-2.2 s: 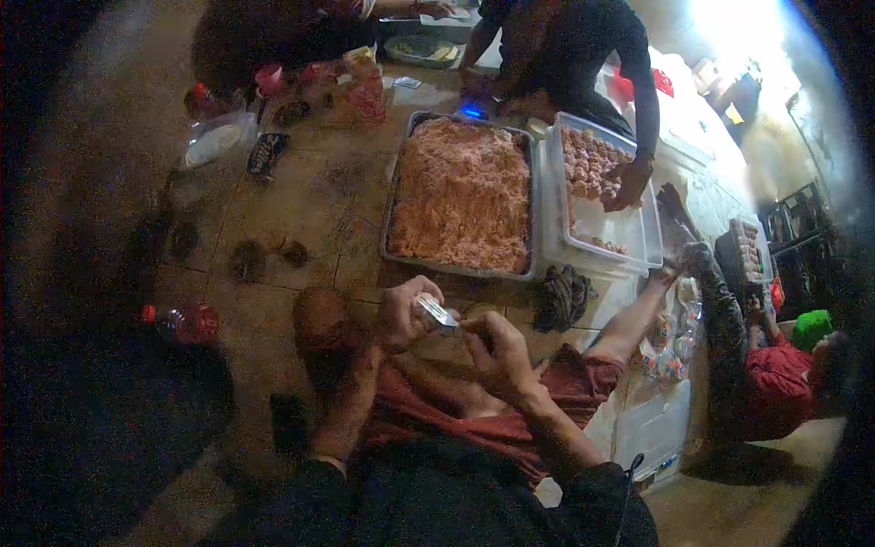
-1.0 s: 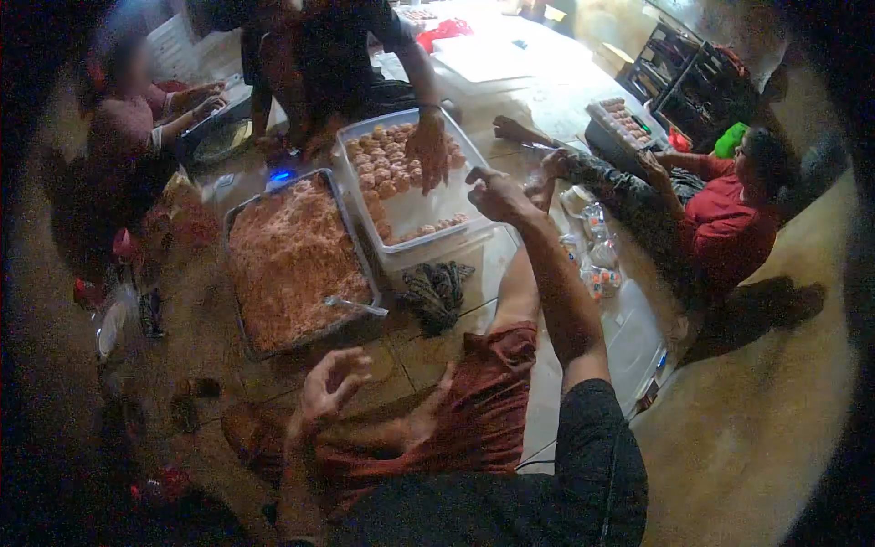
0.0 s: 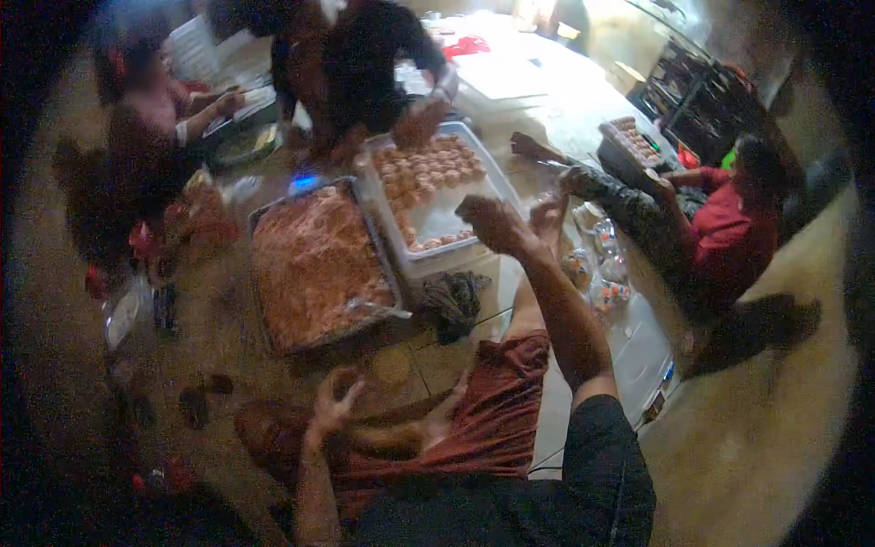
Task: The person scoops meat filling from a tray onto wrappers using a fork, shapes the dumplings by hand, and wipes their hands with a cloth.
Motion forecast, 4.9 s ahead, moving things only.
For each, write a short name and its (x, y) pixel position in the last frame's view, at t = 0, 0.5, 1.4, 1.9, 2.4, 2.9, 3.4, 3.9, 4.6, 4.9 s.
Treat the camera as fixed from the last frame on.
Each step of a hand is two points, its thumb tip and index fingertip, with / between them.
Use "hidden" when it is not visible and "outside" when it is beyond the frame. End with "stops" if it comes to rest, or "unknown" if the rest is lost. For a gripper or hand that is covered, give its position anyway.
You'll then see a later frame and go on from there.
metal fork: (383, 310) (364, 299) hidden hidden (316, 299) (336, 343) (346, 369) (357, 359) (349, 376) (349, 395)
dumpling wrapper with meat filling: (392, 365) hidden hidden (384, 373) (358, 363) (314, 345) (320, 364) (324, 382) stops
left hand: (365, 384)/(356, 370) (402, 382)/(405, 368) (399, 368)/(407, 364) (392, 370)/(401, 361) (343, 349)/(355, 343) (260, 349)/(302, 316) (264, 360)/(303, 329) (276, 363)/(332, 348) (278, 372)/(322, 350) (274, 373)/(319, 353)
right hand: (465, 217)/(463, 213) (369, 302)/(370, 295) (305, 301)/(292, 300) (302, 305)/(302, 296) (326, 296)/(323, 288) (362, 351)/(350, 341) (375, 377)/(362, 360) (382, 368)/(361, 356) (370, 389)/(358, 370) (375, 398)/(365, 386)

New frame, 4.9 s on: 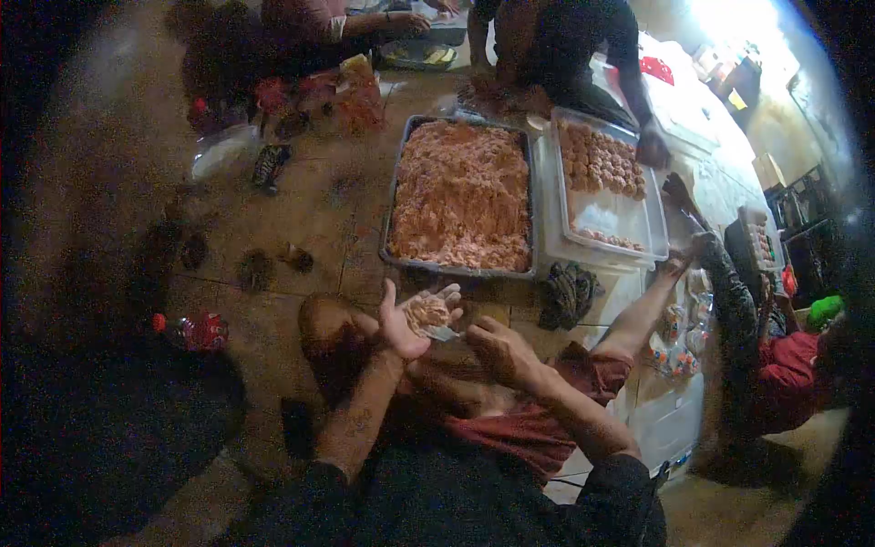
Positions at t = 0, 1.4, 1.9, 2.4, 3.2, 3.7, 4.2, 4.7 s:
metal fork: (453, 335) (467, 329) (486, 308) (484, 308) (474, 330) (483, 320) (462, 338) (461, 327)
dumpling wrapper with meat filling: (428, 313) (423, 292) (433, 302) (429, 288) (431, 302) (423, 307) (427, 300) (447, 315)
left hand: (381, 278)/(440, 281) (442, 290)/(452, 288) (457, 312)/(450, 302) (463, 313)/(444, 291) (455, 316)/(439, 285) (448, 317)/(441, 291) (462, 325)/(441, 287) (470, 338)/(455, 311)
right hand: (475, 349)/(473, 334) (472, 325)/(467, 319) (492, 324)/(487, 318) (492, 337)/(486, 319) (481, 354)/(473, 341) (484, 340)/(476, 331) (468, 348)/(462, 344) (463, 345)/(458, 330)

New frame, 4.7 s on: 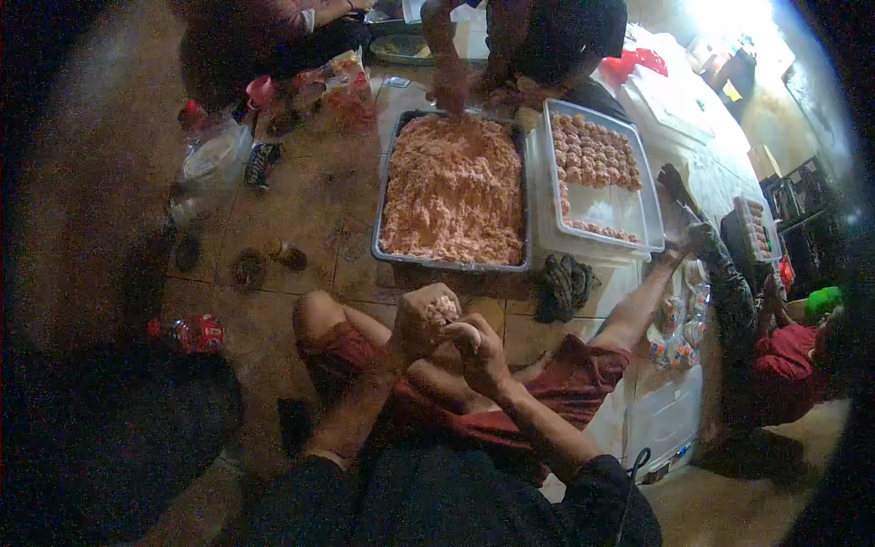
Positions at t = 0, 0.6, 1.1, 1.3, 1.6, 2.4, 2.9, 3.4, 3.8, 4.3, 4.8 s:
metal fork: (455, 323) (466, 316) (481, 255) (493, 262) (463, 301) (462, 304) (446, 294) (440, 275) (436, 263) (449, 290) (443, 299)
dumpling wrapper with meat filling: (440, 310) (435, 299) (410, 321) (404, 307) (420, 308) (416, 307) (382, 302) (373, 322) (385, 298) (407, 291) (403, 300)
left hand: (464, 333)/(449, 306) (445, 303)/(435, 296) (436, 328)/(428, 308) (433, 319)/(424, 307) (448, 325)/(432, 311) (438, 314)/(431, 302) (423, 314)/(405, 301) (404, 335)/(384, 328) (419, 313)/(403, 294) (430, 289)/(418, 287) (434, 311)/(420, 293)
right hand: (458, 340)/(452, 326) (480, 326)/(481, 315) (490, 266)/(490, 251) (504, 279)/(499, 261) (483, 313)/(477, 307) (479, 332)/(483, 319) (465, 309)/(465, 296) (414, 249)/(416, 243) (451, 267)/(448, 254) (464, 310)/(462, 299) (459, 315)/(455, 305)

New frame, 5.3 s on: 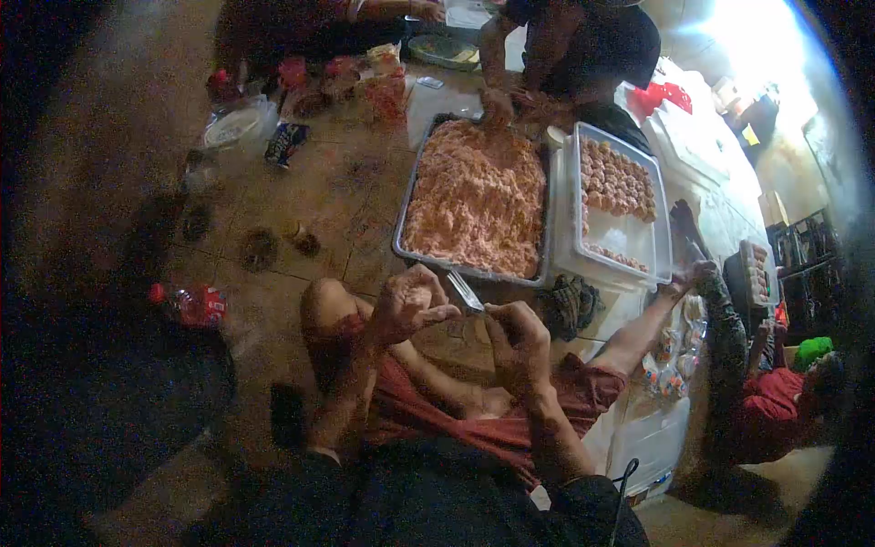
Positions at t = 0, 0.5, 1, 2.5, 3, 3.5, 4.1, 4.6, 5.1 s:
metal fork: (476, 304) (477, 304) (467, 300) (465, 294) (445, 307) (445, 311) (449, 304) (458, 314) (471, 279)
dumpling wrapper with meat filling: (417, 298) (427, 298) (413, 299) (405, 280) (421, 290) (412, 298) (420, 293) (416, 295) (424, 301)
left hand: (450, 303)/(442, 287) (452, 306)/(444, 293) (436, 311)/(422, 304) (445, 310)/(432, 284) (447, 304)/(433, 285) (438, 306)/(431, 298) (443, 308)/(431, 290) (441, 301)/(428, 292) (454, 318)/(439, 302)
right hand: (485, 319)/(486, 310) (485, 322)/(487, 314) (482, 313)/(484, 304) (490, 309)/(489, 297) (469, 324)/(468, 311) (472, 318)/(473, 310) (471, 318)/(473, 310) (479, 329)/(479, 317) (490, 298)/(491, 290)

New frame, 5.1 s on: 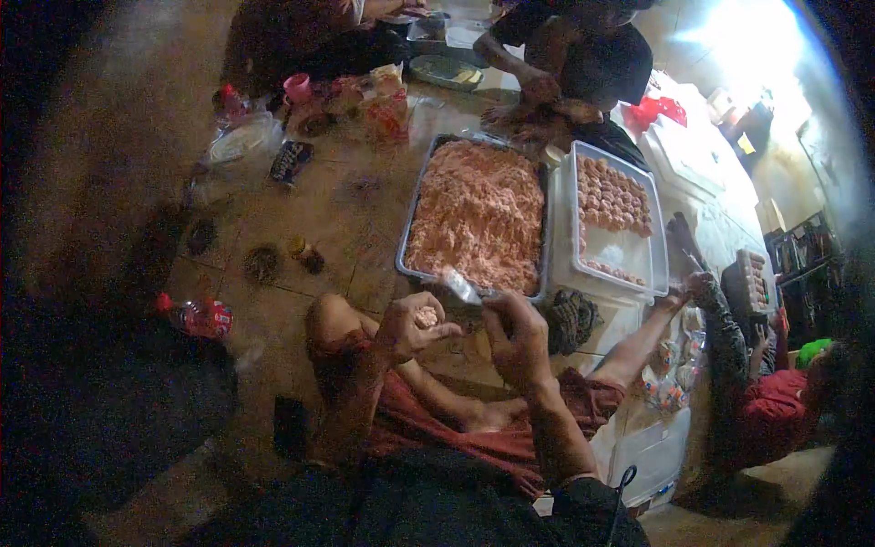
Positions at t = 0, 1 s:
metal fork: (472, 295) (501, 279)
left hand: (456, 333)/(441, 317) (444, 340)/(426, 331)
right hand: (490, 313)/(491, 305) (513, 290)/(511, 273)

